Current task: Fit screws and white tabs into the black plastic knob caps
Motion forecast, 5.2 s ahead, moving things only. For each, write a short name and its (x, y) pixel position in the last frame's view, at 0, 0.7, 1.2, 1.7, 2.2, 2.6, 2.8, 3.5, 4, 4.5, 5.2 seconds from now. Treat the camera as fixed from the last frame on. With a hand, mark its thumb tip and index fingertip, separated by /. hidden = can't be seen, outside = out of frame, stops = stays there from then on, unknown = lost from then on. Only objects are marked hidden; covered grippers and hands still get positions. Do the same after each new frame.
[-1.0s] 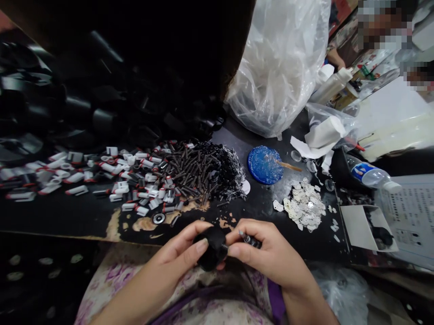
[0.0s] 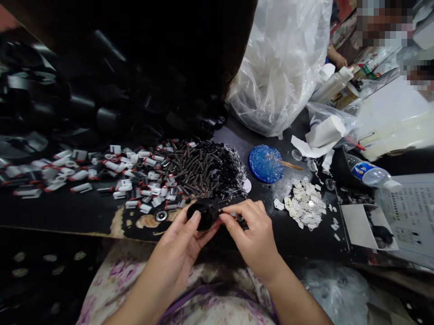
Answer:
black plastic knob cap: (202, 215) (206, 222) (203, 226) (196, 223) (206, 219) (213, 217) (214, 216) (213, 211) (225, 213) (226, 222) (223, 213)
small black screwdriver: (237, 218) (236, 223) (228, 225) (229, 226) (261, 205) (252, 199) (252, 201) (250, 222) (242, 229) (238, 228) (285, 207)
left hand: (201, 208)/(205, 203) (206, 214)/(208, 208) (205, 215)/(210, 212) (199, 213)/(201, 207) unknown
right hand: (223, 216)/(223, 215) (223, 216)/(219, 217) (218, 225)/(216, 222) (222, 229)/(210, 227) (250, 207)/(245, 207) (247, 196)/(247, 198) (248, 198)/(248, 202) (235, 217)/(235, 221) (234, 217)/(232, 225) (236, 222)/(233, 226) (279, 204)/(277, 206)

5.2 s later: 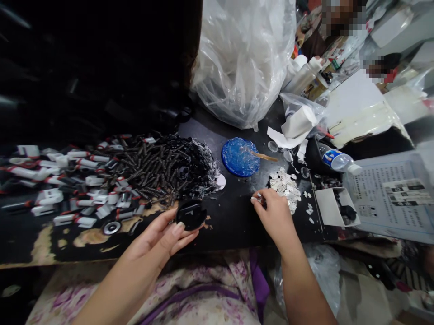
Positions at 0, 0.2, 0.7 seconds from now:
black plastic knob cap: (191, 215) (192, 214) (178, 209)
small black screwdriver: (261, 200) (251, 204) (217, 227)
flat white tab: (256, 196) (240, 201) (195, 220)
left hand: (182, 219)/(184, 205) (184, 218)/(185, 205) (173, 215)/(177, 213)
right hand: (255, 198)/(254, 200) (241, 202)/(239, 203) (199, 225)/(196, 226)

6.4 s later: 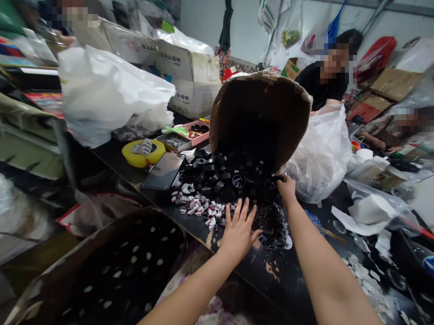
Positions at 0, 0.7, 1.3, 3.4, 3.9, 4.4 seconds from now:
black plastic knob cap: hidden hidden hidden (223, 204) (230, 212) (242, 282)
left hand: (264, 230)/(257, 205) (226, 219)/(218, 197) (220, 208)/(221, 201) (224, 210)/(224, 196) (231, 221)/(232, 205) (235, 275)/(243, 263)
right hand: (277, 174)/(281, 171) (276, 178)/(278, 177) (273, 181)/(274, 178) unknown

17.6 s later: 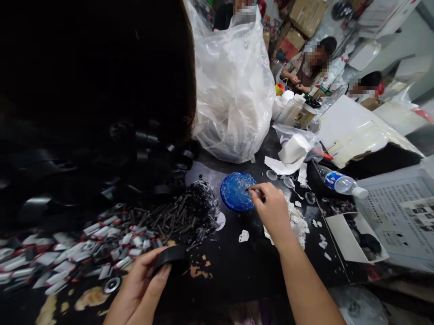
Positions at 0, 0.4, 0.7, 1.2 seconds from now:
black plastic knob cap: hidden (175, 258) (169, 268) (166, 314)
small black screwdriver: (259, 194) (235, 240) (222, 256) (214, 294)
dark pin with spring: (248, 190) (207, 235) (190, 253) (180, 318)
right hand: (251, 191)/(250, 192) (213, 233)/(213, 236) (197, 251)/(195, 256) (175, 321)/(174, 313)

